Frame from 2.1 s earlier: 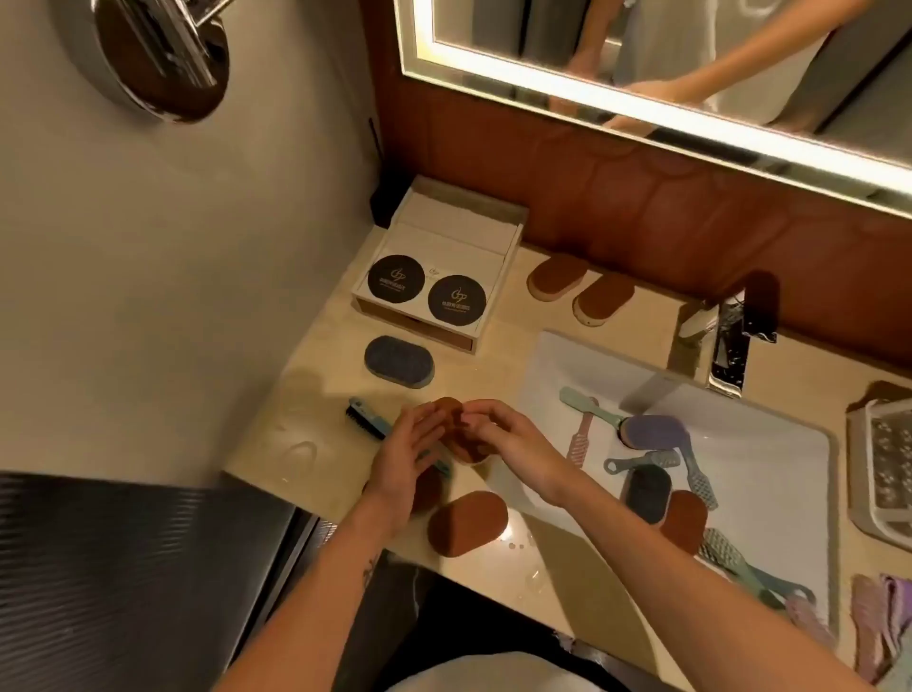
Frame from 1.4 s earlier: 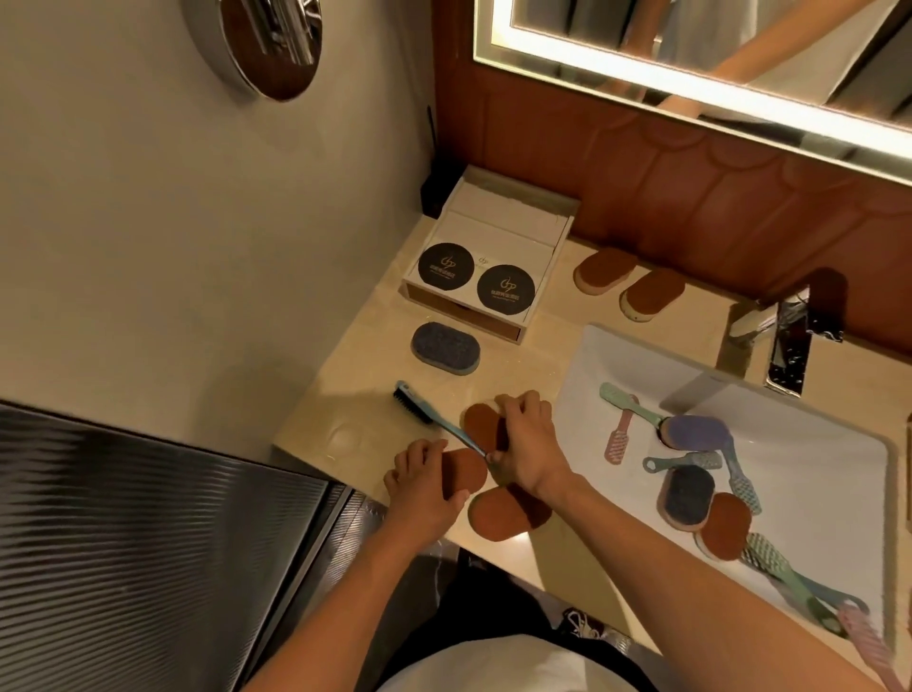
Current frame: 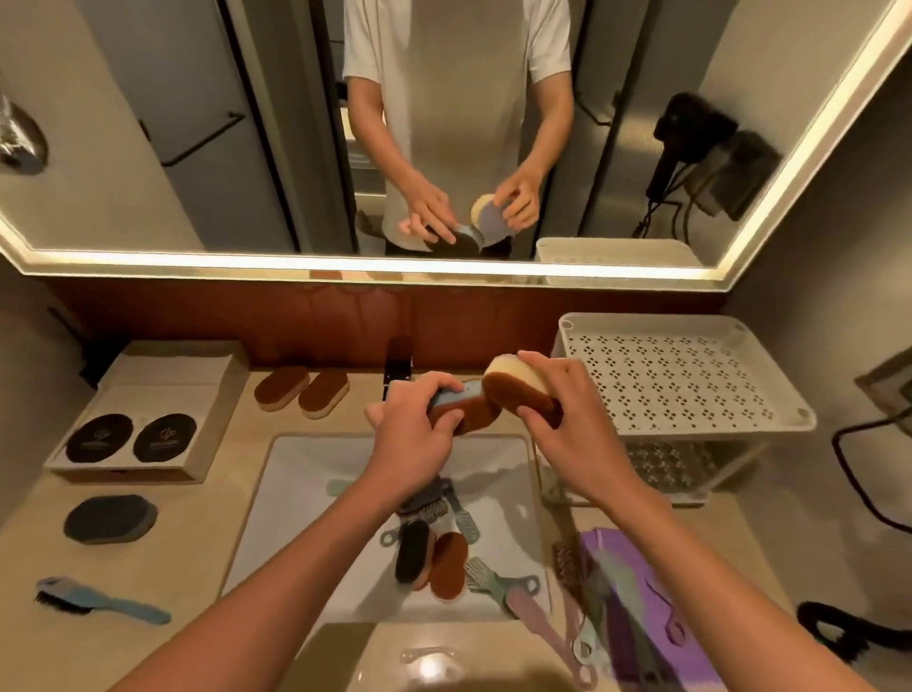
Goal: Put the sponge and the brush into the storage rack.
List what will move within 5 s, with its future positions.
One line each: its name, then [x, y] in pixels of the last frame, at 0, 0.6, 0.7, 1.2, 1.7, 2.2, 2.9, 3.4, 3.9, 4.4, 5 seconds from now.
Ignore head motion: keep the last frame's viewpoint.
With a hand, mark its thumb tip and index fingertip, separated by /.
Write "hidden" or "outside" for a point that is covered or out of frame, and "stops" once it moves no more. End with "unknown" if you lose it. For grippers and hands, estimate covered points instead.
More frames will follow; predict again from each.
blue and brown oval sponge: [463, 407] [624, 320] [629, 319] [630, 319] [612, 313] stops
yellow and brown oval sponge: [520, 388] [672, 350] [668, 350] [634, 347] [612, 337] [629, 334] stops
blue and dark gray oval sponge: [110, 518] [110, 518] [110, 518] [110, 518] [110, 518] [110, 518] [110, 518] [110, 518] [110, 518] [132, 513] [157, 525]
left hand: [459, 407]/[464, 387] [614, 324]/[615, 300] [621, 323]/[622, 300] [603, 330]/[609, 306] [586, 358]/[579, 302] [604, 358]/[583, 307] [452, 414]/[442, 364] [292, 483]/[288, 442] [182, 504]/[189, 467] [118, 538]/[127, 494] [155, 557]/[125, 527]
right hand: [521, 405]/[523, 352] [685, 368]/[673, 325] [683, 367]/[668, 324] [645, 364]/[650, 317] [619, 354]/[646, 304] [630, 350]/[647, 304] [480, 411]/[473, 367] [323, 465]/[317, 425] [205, 490]/[198, 457] [132, 540]/[127, 503] [191, 685]/[182, 625]

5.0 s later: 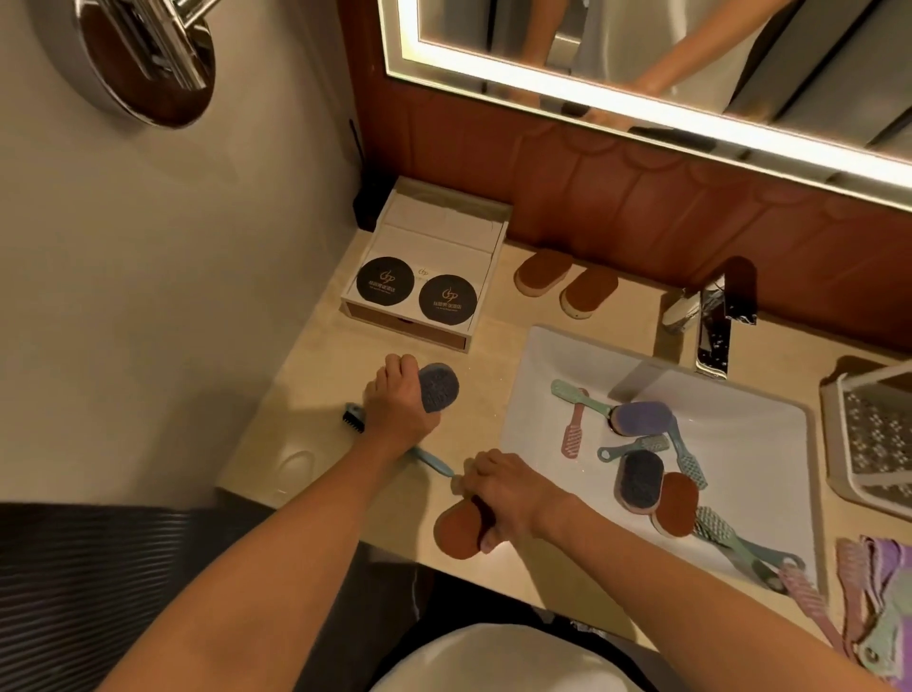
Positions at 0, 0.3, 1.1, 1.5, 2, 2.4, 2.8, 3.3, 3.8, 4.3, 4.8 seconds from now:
blue and dark gray oval sponge: [429, 387] [458, 407] [834, 363] outside outside outside outside outside stops
blue and brown oval sponge: [469, 525] [480, 531] [894, 450] outside outside outside outside outside stops
left hand: [438, 419]/[412, 383] [475, 439]/[447, 389] [884, 395]/[891, 346] outside outside outside outside outside [700, 504]/[703, 494] [667, 511]/[655, 462] [656, 528]/[664, 488]
right hand: [485, 547]/[463, 489] [502, 553]/[486, 504] [890, 473]/[904, 418] outside outside outside outside outside [773, 536]/[752, 518] [681, 523]/[681, 484] [676, 521]/[687, 477]

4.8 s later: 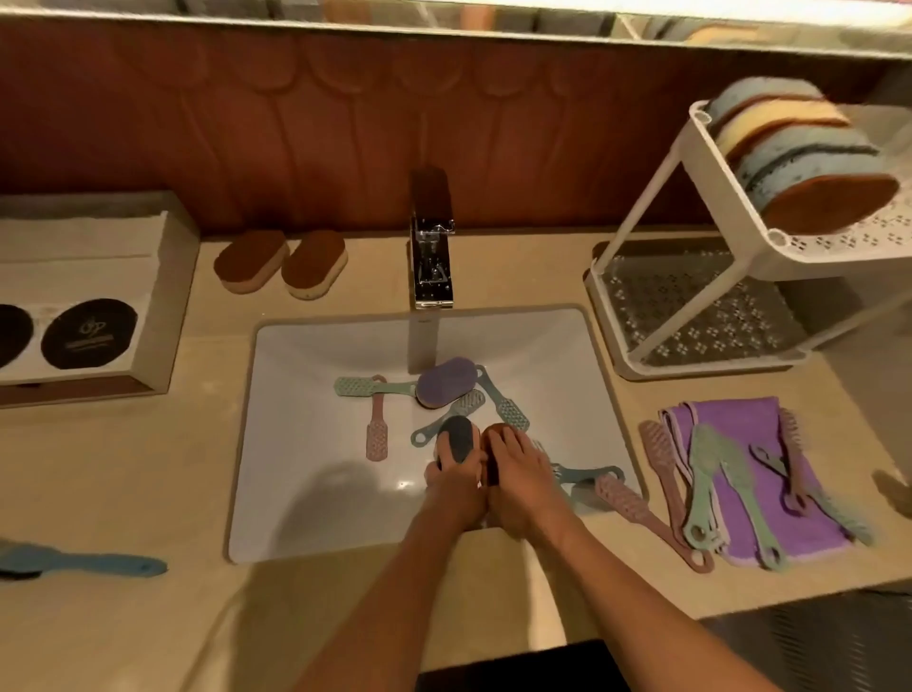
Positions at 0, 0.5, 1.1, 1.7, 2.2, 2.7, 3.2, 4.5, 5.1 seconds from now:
gray, pink and brown oval sponge: [456, 441] [454, 447] [477, 392] [740, 172] [799, 117] [891, 91] outside [871, 117] [871, 117]
yellow and brown oval sponge: [499, 448] [489, 453] [516, 433] [875, 249] [862, 217] [852, 224] stops
left hand: [485, 495]/[484, 446] [455, 460]/[456, 452] [488, 414]/[484, 379] [759, 167]/[769, 112] [827, 101]/[821, 57] outside outside [816, 137]/[811, 77] [414, 249]/[421, 194]
right hand: [493, 479]/[493, 425] [481, 485]/[483, 422] [504, 440]/[541, 405] [895, 265]/outside [885, 214]/[908, 156] outside outside [865, 135]/[887, 40] [456, 239]/[437, 176]

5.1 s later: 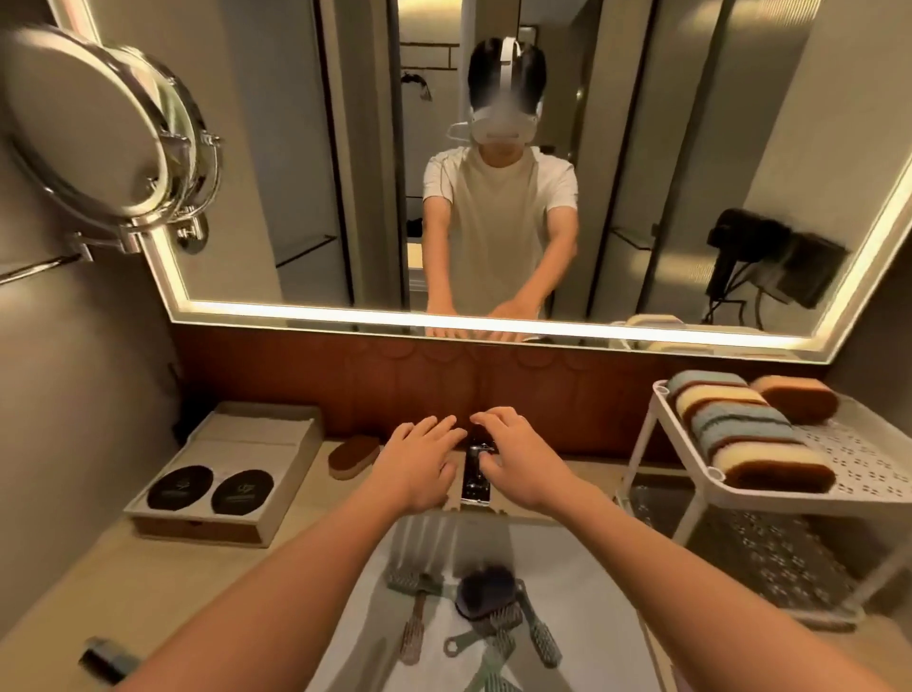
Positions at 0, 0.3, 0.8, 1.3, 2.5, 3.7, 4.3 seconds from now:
peach and brown oval sponge: [353, 455] [353, 455] [353, 455] [356, 453] [446, 376] [825, 369] [810, 393]
purple, yellow and brown oval sponge: [392, 462] [392, 462] [392, 462] [381, 464] [459, 396] [844, 397] [822, 418]
left hand: [455, 455]/[465, 423] [390, 472]/[399, 444] [362, 466]/[373, 440] [360, 462]/[361, 443] [451, 361]/[452, 374] [815, 373]/[805, 363] [800, 413]/[792, 400]
right hand: [481, 451]/[474, 414] [419, 477]/[413, 441] [382, 473]/[383, 444] [369, 486]/[380, 452] [436, 401]/[466, 367] [813, 413]/[871, 365] [788, 434]/[835, 392]

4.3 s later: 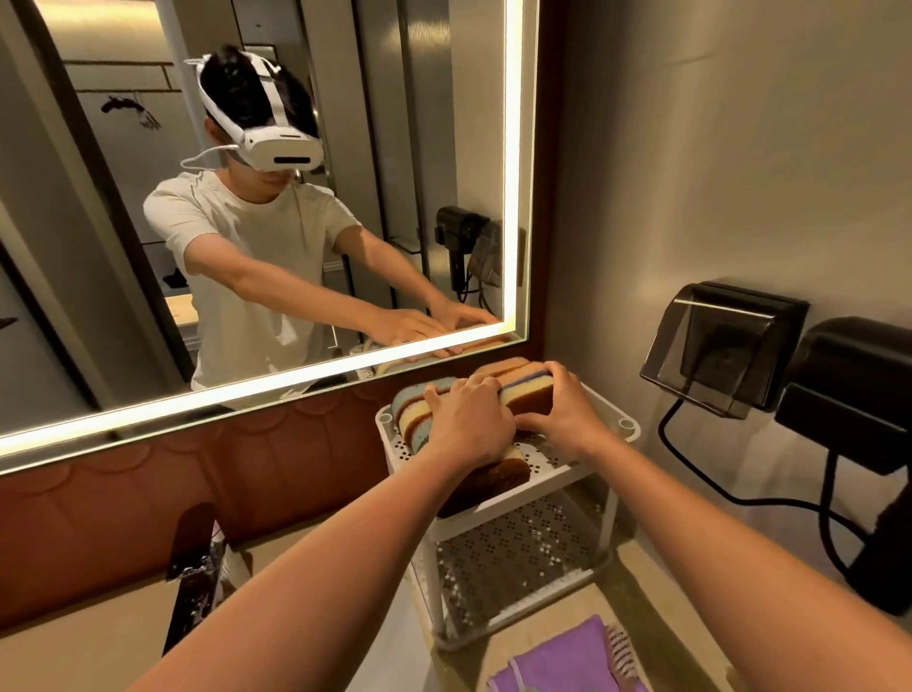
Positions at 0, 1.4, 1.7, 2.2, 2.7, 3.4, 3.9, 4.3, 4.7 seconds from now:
left hand: [505, 402]/[503, 388] [430, 516]/[436, 474] [346, 613]/[362, 564] outside outside outside outside outside outside/[262, 687]
right hand: [510, 422]/[539, 365] [436, 507]/[429, 463] [367, 609]/[362, 549] outside outside outside outside/[299, 684] outside [289, 676]/outside

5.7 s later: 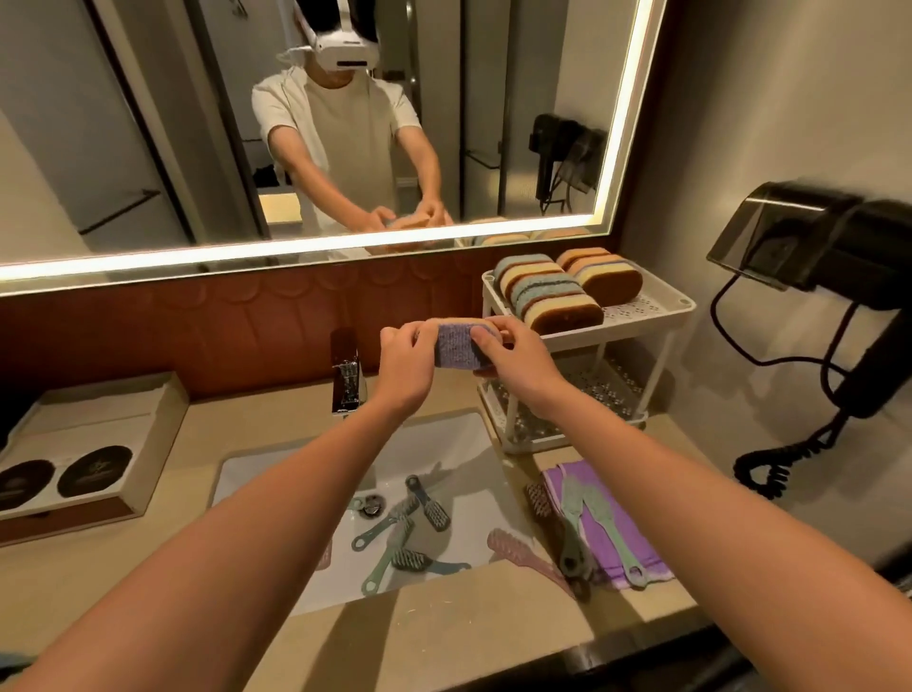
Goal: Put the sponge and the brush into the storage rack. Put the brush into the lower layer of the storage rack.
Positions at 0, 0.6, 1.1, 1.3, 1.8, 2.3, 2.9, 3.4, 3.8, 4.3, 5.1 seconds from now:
purple and orange oval sponge: [462, 344] [586, 253] [624, 280] [620, 291] stops
pink brush with ring handle: [536, 564] [536, 564] [536, 564] [536, 564] [536, 564] [536, 564] [536, 564] [536, 564] [518, 544] [475, 471] [490, 408]
pink brush with ring handle: [547, 521] [547, 521] [547, 521] [547, 521] [547, 521] [547, 521] [547, 521] [547, 521] [534, 498] [538, 472] [537, 414]
left hand: [428, 319]/[447, 328] [548, 251]/[550, 249] [611, 275]/[606, 277] [608, 291]/[598, 288] [619, 295]/[608, 277] [559, 389]/[555, 375] [522, 509]/[512, 487] [515, 530]/[511, 523] [494, 498]/[500, 515] [438, 434]/[446, 446] [482, 400]/[485, 397]
right hand: [477, 328]/[480, 325] [614, 238]/[628, 214] [639, 269]/[655, 248] [626, 280]/[638, 263] [614, 296]/[629, 262] [575, 391]/[565, 355] [576, 494]/[572, 481] [537, 504]/[551, 488] [547, 510]/[548, 497] [521, 471]/[536, 460] [542, 420]/[540, 412]

